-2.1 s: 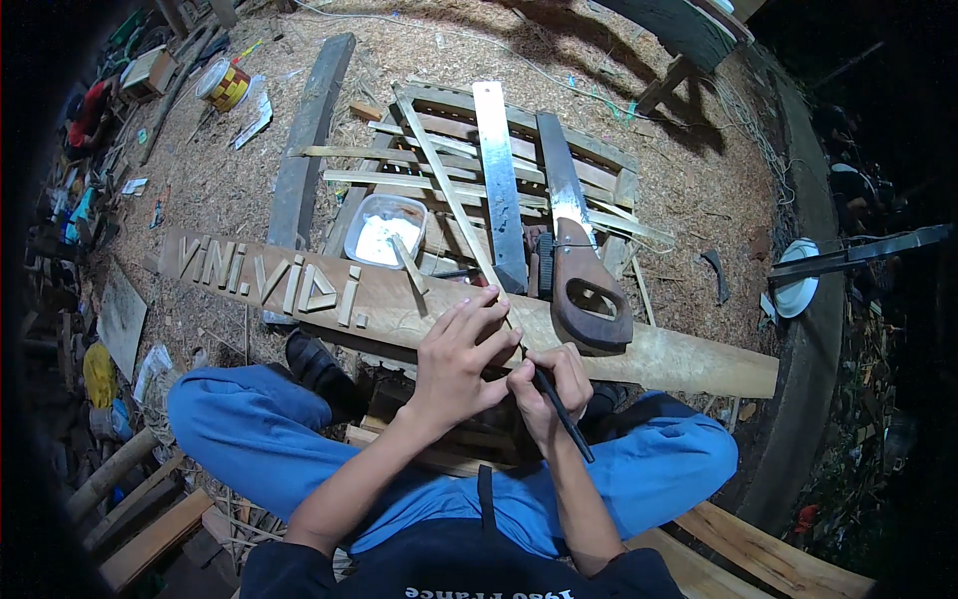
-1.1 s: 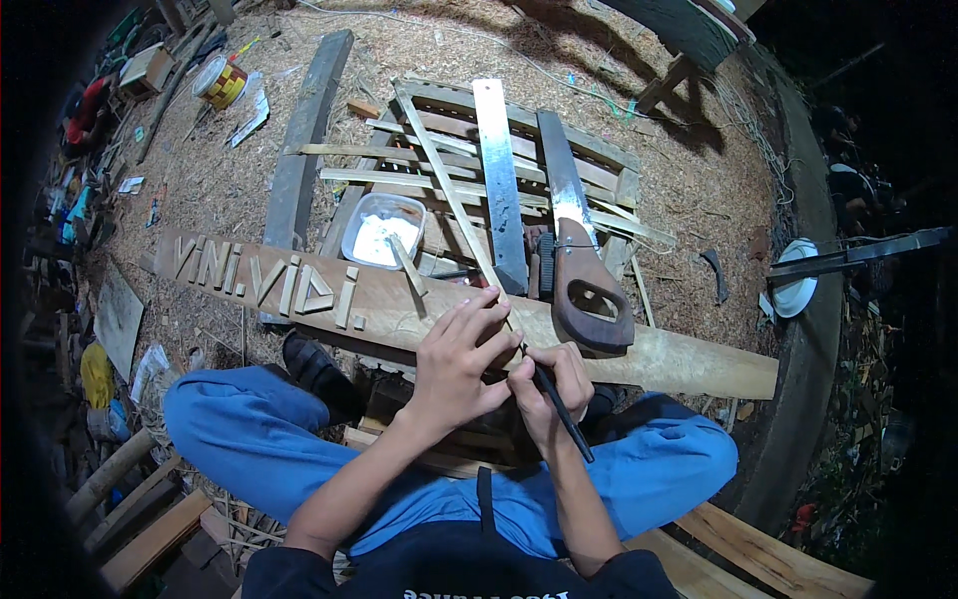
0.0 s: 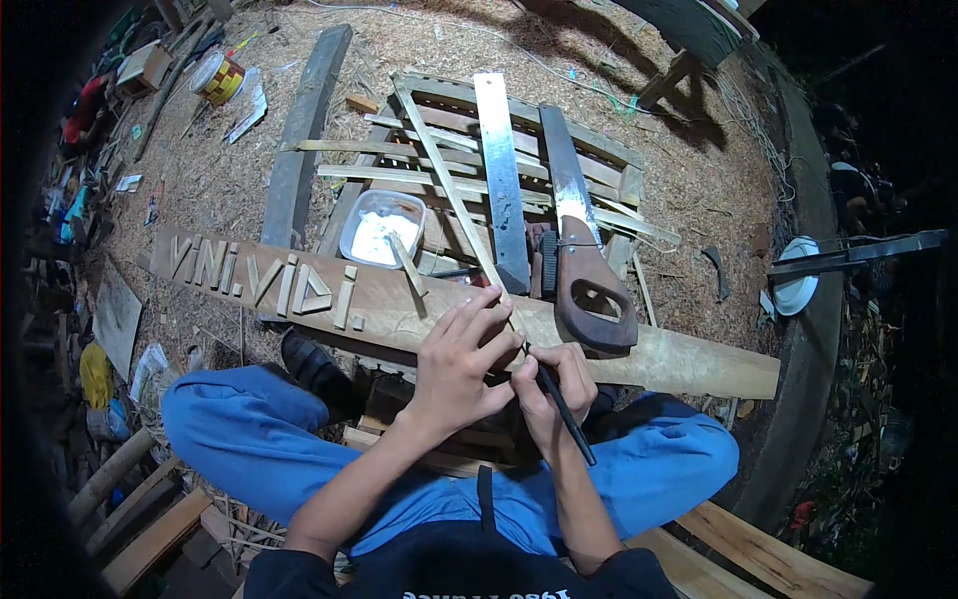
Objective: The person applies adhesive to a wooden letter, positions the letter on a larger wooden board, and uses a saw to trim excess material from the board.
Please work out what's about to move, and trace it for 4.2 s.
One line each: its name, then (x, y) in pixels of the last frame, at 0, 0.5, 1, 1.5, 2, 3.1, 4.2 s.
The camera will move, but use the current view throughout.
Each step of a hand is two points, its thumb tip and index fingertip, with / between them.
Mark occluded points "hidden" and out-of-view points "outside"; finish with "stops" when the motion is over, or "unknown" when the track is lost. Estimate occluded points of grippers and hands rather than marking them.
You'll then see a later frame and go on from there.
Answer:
long thin wooden strip: (457, 207) (458, 206) (460, 206) (459, 206) (459, 205) (488, 244) (477, 225)
black pen: (563, 409) (564, 408) (565, 409) (564, 408) (564, 404) (575, 401) (555, 383)
left hand: (521, 363)/(517, 332) (514, 365)/(516, 332) (516, 365)/(518, 332) (517, 365)/(518, 332) (516, 365)/(516, 333) (503, 380)/(487, 337) (492, 387)/(480, 360)
right hand: (527, 359)/(537, 351) (529, 352)/(538, 349) (528, 356)/(537, 347) (529, 354)/(539, 349) (530, 350)/(538, 345) (536, 353)/(543, 346) (504, 359)/(508, 348)

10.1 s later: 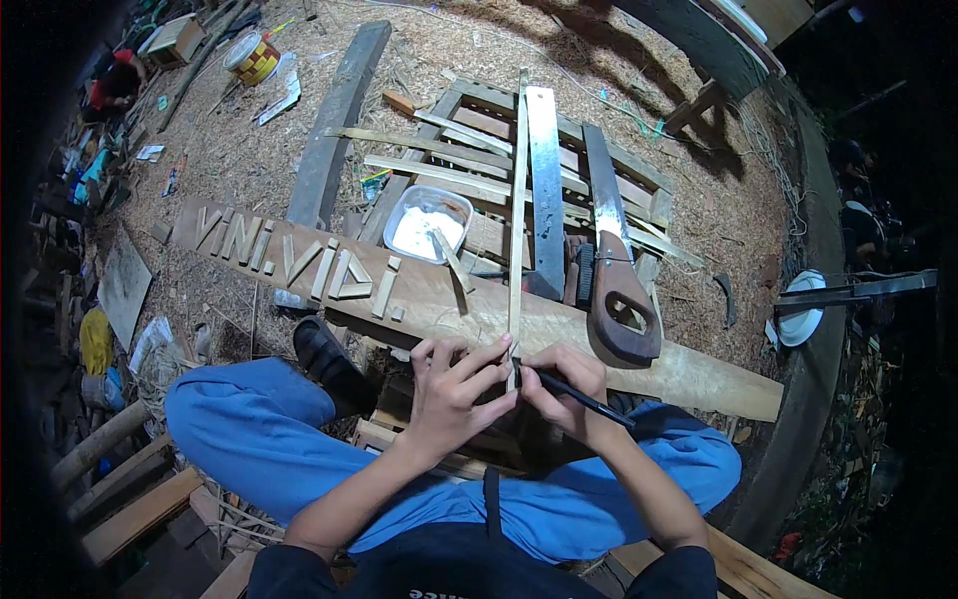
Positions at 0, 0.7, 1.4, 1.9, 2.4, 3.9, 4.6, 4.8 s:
long thin wooden strip: (516, 232) (515, 232) (510, 244) (510, 228) (522, 162) (534, 369) (360, 390) (310, 394)
black pen: (576, 395) (580, 385) (583, 270) (570, 207) (485, 226) stops
left hand: (510, 392)/(503, 373) (515, 390)/(502, 369) (505, 363)/(494, 350) (500, 355)/(494, 350) (501, 363)/(497, 354) (531, 302)/(526, 252) (367, 271)/(364, 230) (302, 294)/(300, 256)
right hand: (528, 369)/(534, 361) (533, 357)/(539, 349) (567, 300)/(579, 274) (549, 268)/(560, 255) (568, 298)/(585, 265) (532, 317)/(535, 271) (372, 316)/(407, 234) (320, 340)/(336, 265)

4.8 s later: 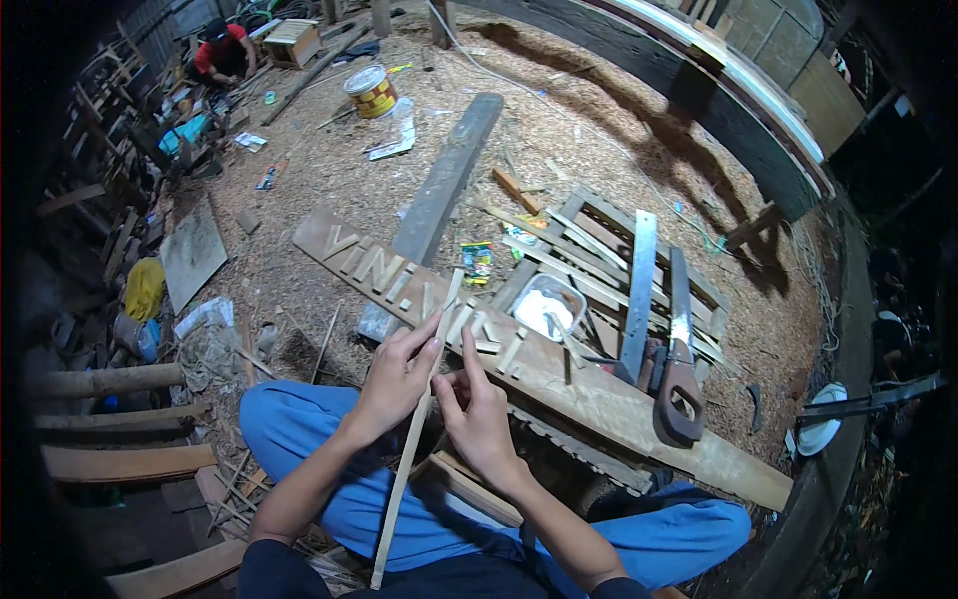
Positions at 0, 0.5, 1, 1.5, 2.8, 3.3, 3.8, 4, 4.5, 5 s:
long thin wooden strip: (418, 421) (397, 424) (412, 426) (419, 428) (437, 426) (518, 439) (561, 460) (560, 463) (613, 439) (663, 416)
hand saw with brown handle: (681, 343) (681, 343) (681, 343) (681, 343) (681, 343) (681, 343) (682, 352) (687, 358) (715, 406) (738, 425)
left hand: (436, 336)/(438, 304) (411, 344)/(411, 322) (417, 348)/(416, 321) (422, 350)/(420, 322) (450, 355)/(445, 314) (546, 377)/(550, 336) (607, 397)/(612, 368) (619, 399)/(628, 372) (654, 415)/(666, 394) (665, 435)/(699, 410)
right hand: (438, 379)/(471, 321) (417, 376)/(429, 333) (422, 381)/(431, 337) (423, 384)/(434, 340) (450, 383)/(459, 339) (553, 390)/(564, 360) (643, 396)/(677, 370) (655, 397)/(685, 371) (688, 446)/(708, 436) (696, 464)/(712, 457)

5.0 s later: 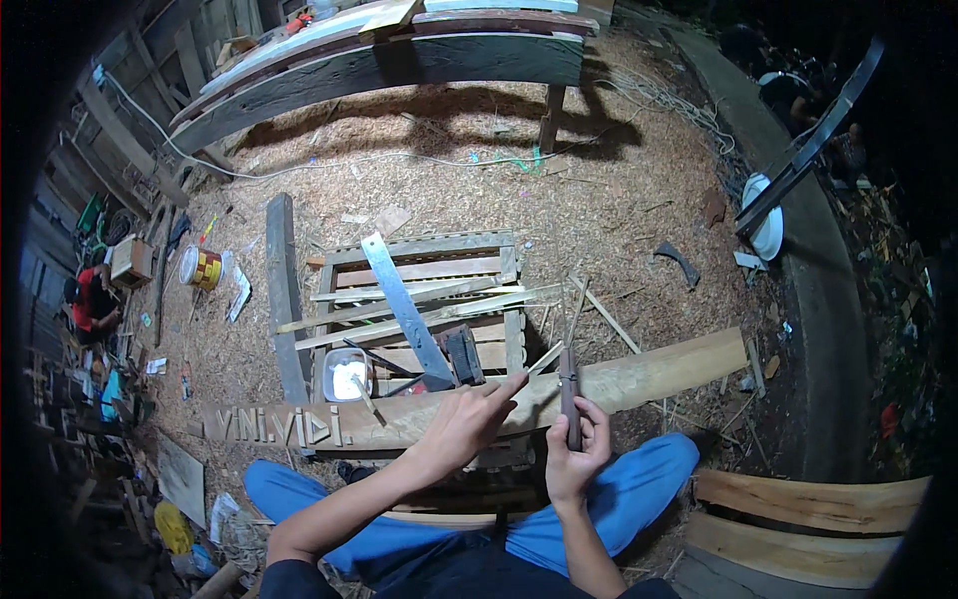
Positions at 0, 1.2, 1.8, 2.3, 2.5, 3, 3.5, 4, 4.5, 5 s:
long thin wooden strip: (486, 397) (464, 321) (469, 318) (477, 324) (479, 321) (468, 327) (472, 329) (484, 316) stops
hand saw with brown handle: (569, 356) (549, 401) (540, 398) (530, 411) (532, 418) (534, 416) (543, 421) (531, 414) (530, 419) (535, 430)
left hand: (506, 409)/(522, 367) (512, 385)/(534, 374) (531, 389)/(526, 381) (529, 392)/(524, 373) (529, 395)/(524, 360) (530, 394)/(519, 382) stops
right hand: (558, 415)/(575, 396) (548, 457)/(565, 435) (539, 455)/(556, 432) (532, 468)/(548, 445) (527, 474)/(544, 452) (532, 471)/(548, 449) (545, 471)/(561, 450) (530, 468)/(544, 449) (532, 472)/(546, 452) (535, 483)/(548, 464)

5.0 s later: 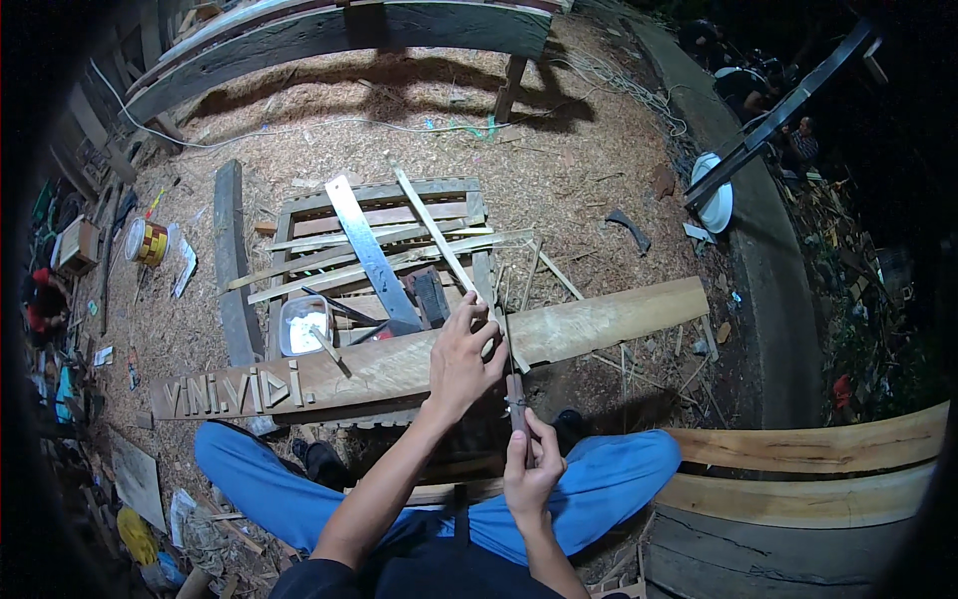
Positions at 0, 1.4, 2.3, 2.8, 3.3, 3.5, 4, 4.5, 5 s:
left hand: (500, 338)/(492, 329) (481, 366)/(502, 333) (485, 369)/(502, 330) (483, 369)/(501, 329) (485, 372)/(501, 327) (487, 374)/(502, 325) stops

